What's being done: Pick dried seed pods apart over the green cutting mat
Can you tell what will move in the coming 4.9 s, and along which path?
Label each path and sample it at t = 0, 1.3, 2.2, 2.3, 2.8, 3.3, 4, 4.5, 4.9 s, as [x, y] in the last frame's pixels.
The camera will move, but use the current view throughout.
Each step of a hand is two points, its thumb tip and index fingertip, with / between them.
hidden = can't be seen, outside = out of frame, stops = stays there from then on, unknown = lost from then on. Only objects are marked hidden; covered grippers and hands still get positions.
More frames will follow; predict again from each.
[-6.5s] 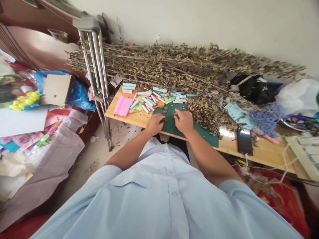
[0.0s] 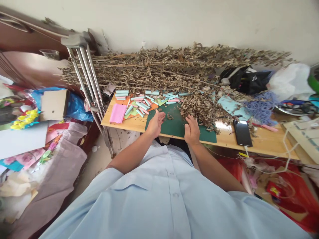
left hand: [156, 110]/[165, 113] [160, 115]/[160, 115] [164, 125]/[165, 123] stops
right hand: [187, 125]/[185, 118] [180, 127]/[175, 125] [168, 126]/[166, 120] [168, 126]/[166, 119] [167, 124]/[168, 120] [166, 126]/[165, 124] [166, 125]/[166, 125] [168, 123]/[169, 123] [166, 124]/[166, 124]

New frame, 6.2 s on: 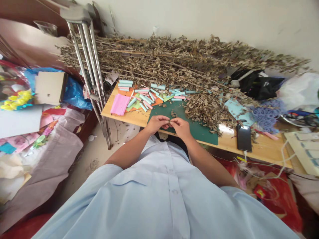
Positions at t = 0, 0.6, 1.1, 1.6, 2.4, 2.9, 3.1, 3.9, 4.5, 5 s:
left hand: [170, 122]/[169, 120] [169, 121]/[168, 119] [170, 122]/[167, 120] [170, 122]/[168, 121] [169, 123]/[168, 122] [166, 122]/[169, 122] [165, 121]/[168, 122] [163, 120]/[166, 120] [159, 109]/[174, 110] unknown
right hand: [170, 122]/[170, 122] [175, 125]/[173, 124] [173, 123]/[171, 120] [170, 123]/[168, 123] [170, 123]/[169, 123] [180, 123]/[178, 123] [180, 125]/[177, 125] [180, 126]/[176, 124] [166, 126]/[161, 122] [151, 132]/[150, 111]

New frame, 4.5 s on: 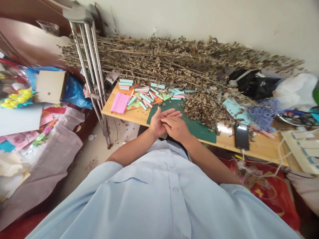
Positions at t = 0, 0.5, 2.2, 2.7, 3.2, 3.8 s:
right hand: [166, 123]/[161, 120] [151, 129]/[151, 108] [151, 135]/[148, 115] [151, 133]/[151, 110] [160, 120]/[161, 102] [194, 119]/[189, 112]

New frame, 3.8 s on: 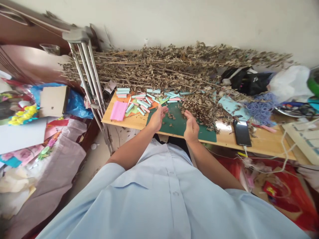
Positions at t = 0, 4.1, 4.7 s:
right hand: [190, 120]/[184, 113] [155, 127]/[156, 108] [195, 119]/[189, 111]

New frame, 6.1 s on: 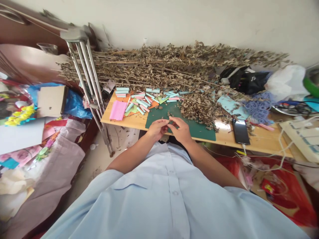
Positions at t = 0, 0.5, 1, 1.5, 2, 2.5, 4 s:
small wad of dried leaves: [168, 125] [165, 127] [156, 135] [149, 135] [148, 132] [157, 127] hidden
small dried leaf clump: [169, 114] [169, 114] [158, 112] [151, 111] [154, 115] [160, 123] hidden
left hand: [169, 121]/[168, 123] [163, 116]/[168, 123] [153, 125]/[158, 129] [147, 127]/[151, 130] [145, 123]/[151, 124] [153, 117]/[161, 117] [159, 115]/[170, 112]
right hand: [169, 124]/[168, 118] [169, 126]/[166, 123] [156, 117]/[153, 113] [152, 112]/[150, 109] [153, 116]/[152, 112] [161, 122]/[157, 120] [146, 133]/[144, 113]

